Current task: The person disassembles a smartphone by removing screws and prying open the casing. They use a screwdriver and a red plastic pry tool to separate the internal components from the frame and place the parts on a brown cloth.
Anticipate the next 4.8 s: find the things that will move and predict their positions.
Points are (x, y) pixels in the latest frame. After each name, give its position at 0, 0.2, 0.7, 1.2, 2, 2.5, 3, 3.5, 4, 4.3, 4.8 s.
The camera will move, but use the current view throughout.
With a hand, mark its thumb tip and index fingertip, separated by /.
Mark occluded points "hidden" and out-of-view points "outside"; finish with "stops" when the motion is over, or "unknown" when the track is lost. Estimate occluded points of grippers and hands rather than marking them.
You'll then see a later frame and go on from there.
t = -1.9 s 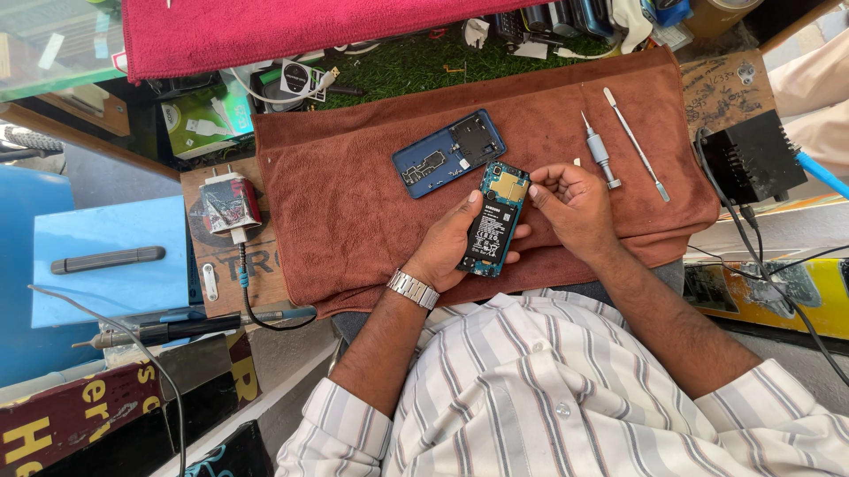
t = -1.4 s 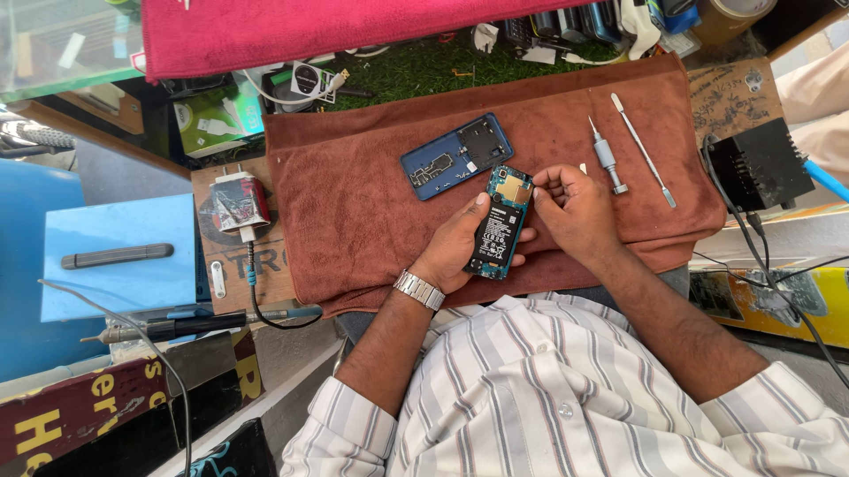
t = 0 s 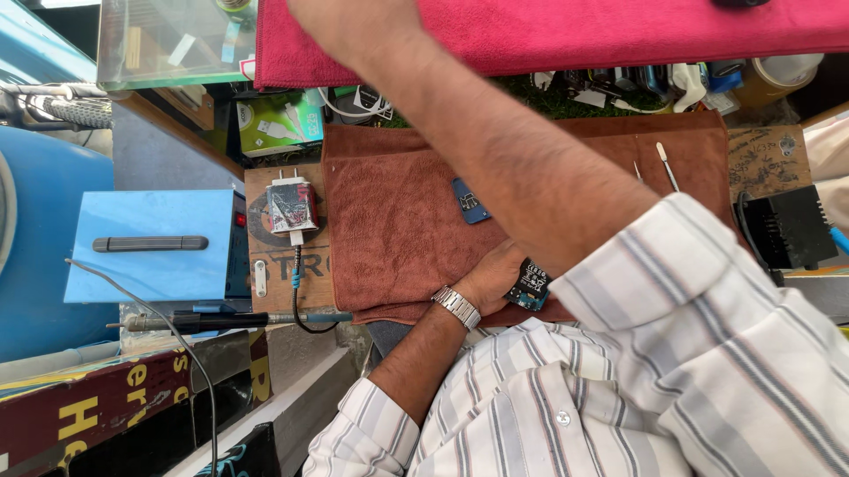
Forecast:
phone chassis with black battery: (531, 284) (534, 278) (548, 256) (560, 251) (600, 266) (605, 264) (598, 269) stops
teal phone motherboard: (533, 302) (532, 298) (566, 222) (576, 211) (619, 229) (625, 229) (619, 234) (620, 229) (622, 230) (621, 229) (620, 237)
red tweezers: hidden hidden (622, 132) (700, 219) (788, 223) (768, 219) (732, 226) (733, 220) (752, 238) (726, 264) (735, 236)
small black camera module: hidden hidden (556, 207) (560, 195) (600, 212) (608, 213) (597, 215) (602, 212) (605, 214) (606, 216) (607, 223)
left hand: (541, 235)/(562, 244) (538, 234)/(560, 241) (534, 219)/(570, 230) (527, 197)/(590, 209) (578, 197)/(648, 211) (588, 198)/(648, 210) (576, 195)/(651, 228) (581, 197)/(640, 232) (582, 200)/(643, 227) (585, 203)/(639, 232) (587, 208)/(637, 229)
right hand: (343, 19)/outside (387, 51)/(391, 23) (674, 188)/(605, 152) (668, 241)/(672, 219) (713, 227)/(732, 214) (704, 226)/(721, 216) (696, 234)/(703, 222) (707, 234)/(710, 223) (683, 240)/(673, 218) (664, 243)/(665, 218) (669, 233)/(663, 232)

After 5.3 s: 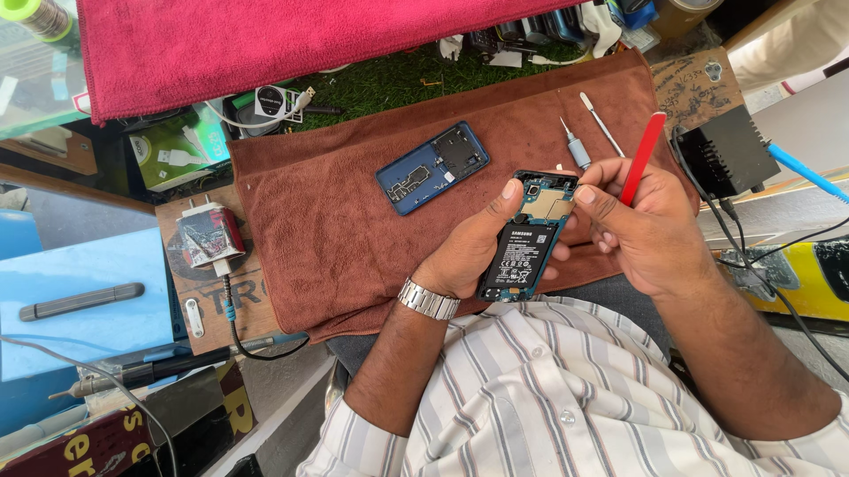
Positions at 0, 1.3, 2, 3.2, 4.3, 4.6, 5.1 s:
phone chassis with black battery: (527, 238) (485, 212) (489, 218) (497, 221) (450, 206) (454, 205) (462, 205)
teal phone motherboard: (545, 201) (478, 161) (486, 166) (497, 168) (431, 156) (435, 154) (448, 153)
red tweezers: (638, 166) (631, 217) (617, 225) (591, 199) hidden hidden (582, 249)
small black camera module: (533, 189) (448, 152) (457, 156) (469, 158) (403, 155) (407, 153) (420, 152)
left hand: (507, 181)/(564, 192) (426, 155)/(505, 149) (433, 157)/(517, 164) (445, 155)/(537, 176) (383, 160)/(466, 131) (383, 161)/(466, 127) (394, 157)/(480, 128)
right hand: (586, 192)/(584, 186) (595, 225)/(591, 208) (578, 237)/(581, 220) (585, 198)/(577, 188) (821, 331)/(766, 329) (761, 326)/(725, 319) (542, 252)/(547, 229)

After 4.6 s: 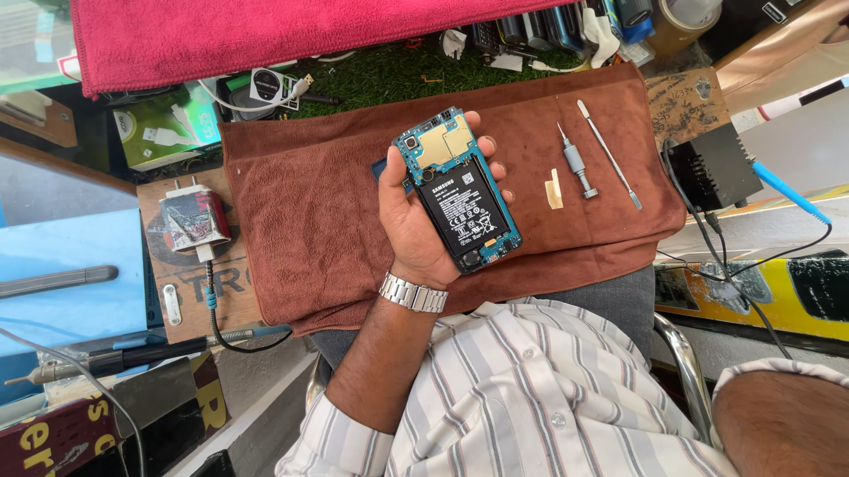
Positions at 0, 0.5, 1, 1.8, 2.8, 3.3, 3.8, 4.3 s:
phone chassis with black battery: (458, 195) (467, 196) (478, 199) (444, 188) (325, 203) stops
teal phone motherboard: (439, 144) (453, 144) (472, 146) (517, 126) (500, 153) (456, 164) (432, 160) (428, 158)
red tweezers: hidden (576, 246) (542, 230) (598, 195) (605, 206) (622, 222) hidden (563, 205)
small black camera module: (411, 142) (424, 141) (445, 142) (487, 117) hidden hidden (406, 166) (394, 162)
left hand: (387, 147)/(472, 118) (398, 144)/(486, 121) (416, 146)/(496, 125) (386, 136)/(462, 131) (433, 156)/(419, 104) (405, 142)/(454, 106) (381, 148)/(418, 102) (373, 143)/(415, 94)
right hand: (762, 322)/(727, 315) (540, 249)/(545, 226) (516, 233)/(529, 209) (573, 208)/(569, 209) (562, 218)/(556, 218) (536, 209)/(530, 213) unknown

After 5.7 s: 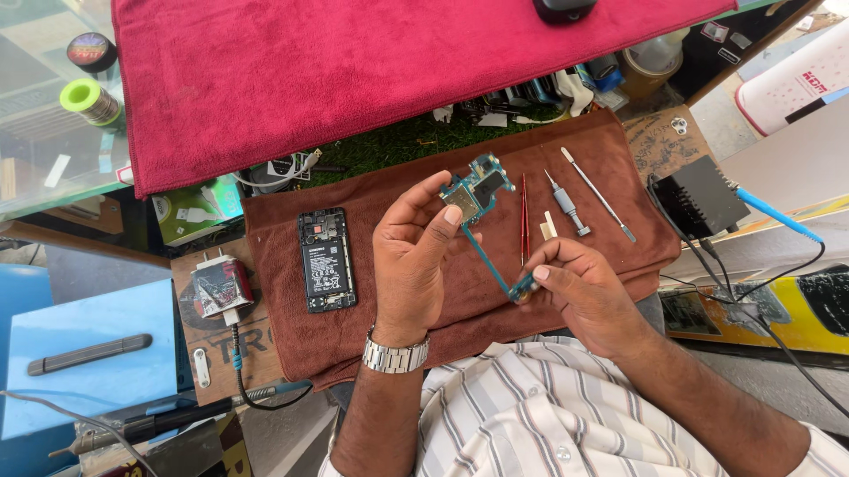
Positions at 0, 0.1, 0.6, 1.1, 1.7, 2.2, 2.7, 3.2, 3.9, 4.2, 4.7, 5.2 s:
teal phone motherboard: (476, 189) (487, 199) (539, 234) (534, 232) (526, 228) (530, 235) (483, 206) (489, 215) (497, 228) (501, 229) stops
red tweezers: (524, 219) (524, 219) (524, 219) (524, 219) (524, 219) (524, 219) (524, 219) (535, 211) (562, 277) (557, 276) (576, 268) (576, 269)
left hand: (454, 212)/(448, 175) (462, 217)/(460, 181) (513, 250)/(516, 216) (504, 245)/(507, 212) (521, 250)/(517, 216) (535, 267)/(532, 231) (473, 215)/(468, 202) (483, 220)/(469, 206) (492, 228)/(486, 206) (498, 233)/(492, 212) stops
right hand: (543, 268)/(533, 272) (550, 263)/(538, 260) (546, 239)/(569, 205) (570, 238)/(567, 200) (548, 239)/(556, 230) (543, 236)/(553, 225) (557, 211)/(560, 208) (541, 233)/(542, 202) (548, 263)/(579, 256) (541, 258)/(564, 258) (539, 257)/(565, 259) (536, 257)/(556, 259)

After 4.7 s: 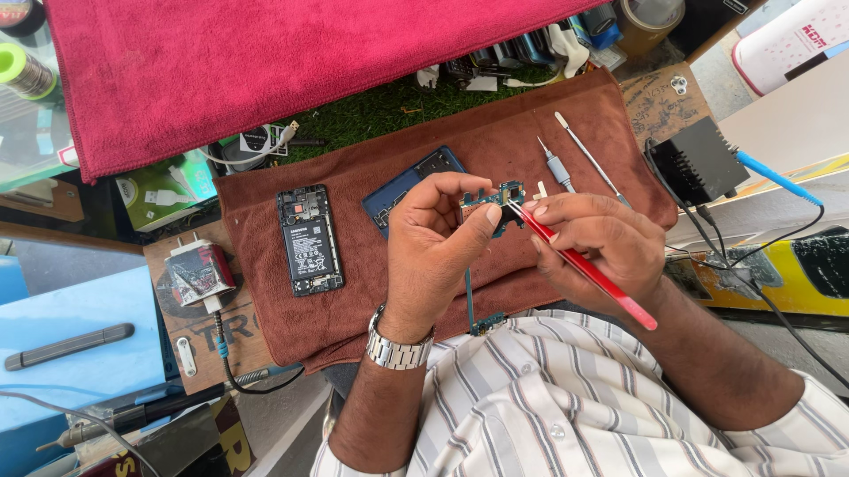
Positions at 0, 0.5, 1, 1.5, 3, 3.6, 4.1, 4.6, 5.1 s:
teal phone motherboard: (496, 207) (496, 208) (497, 208) (451, 197) (474, 211) (308, 190) (335, 191) (371, 191) (456, 185)
red tweezers: (584, 265) (581, 264) (592, 258) (559, 252) (550, 242) (470, 221) (450, 220) (479, 199) (503, 235)
left hand: (493, 211)/(486, 188) (494, 210)/(487, 187) (495, 211)/(489, 188) (444, 194)/(437, 178) (471, 207)/(468, 191) (297, 182)/(292, 174) (321, 179)/(318, 168) (359, 181)/(355, 168) (456, 195)/(446, 175)
right hand: (533, 235)/(561, 237) (530, 235)/(552, 237) (537, 228)/(562, 231) (531, 230)/(548, 220) (516, 219)/(528, 213) (460, 201)/(467, 198) (455, 202)/(458, 197) (465, 185)/(474, 176) (484, 215)/(497, 204)

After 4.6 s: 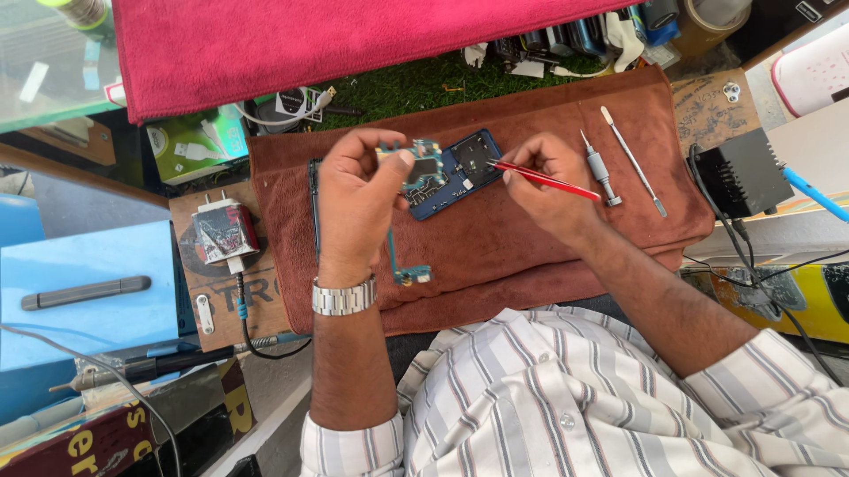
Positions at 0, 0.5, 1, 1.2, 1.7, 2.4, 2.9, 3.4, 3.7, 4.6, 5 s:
teal phone motherboard: (415, 164) (506, 167) (511, 165) (510, 166) (507, 174) (510, 179) (509, 178) (515, 183) (507, 187) (503, 194) (498, 187)
red tweezers: (545, 180) (571, 228) (575, 222) (583, 217) (601, 198) (598, 198) (599, 206) (601, 198) (641, 197) (568, 234) (579, 230)
left hand: (405, 153)/(402, 139) (506, 177)/(497, 156) (508, 177)/(500, 160) (508, 178)/(500, 163) (505, 182)/(501, 168) (509, 186)/(506, 175) (510, 187)/(506, 175) (513, 192)/(512, 180) (503, 185)/(502, 172) (506, 188)/(507, 182) (495, 181)/(496, 174)
right hand: (506, 171)/(517, 162) (532, 201)/(551, 190) (534, 194)/(549, 185) (537, 191)/(551, 184) (553, 188)/(560, 174) (551, 196)/(557, 186) (554, 195)/(562, 186) (561, 195)/(566, 187) (589, 189)/(594, 176) (525, 202)/(528, 184) (536, 192)/(539, 177)

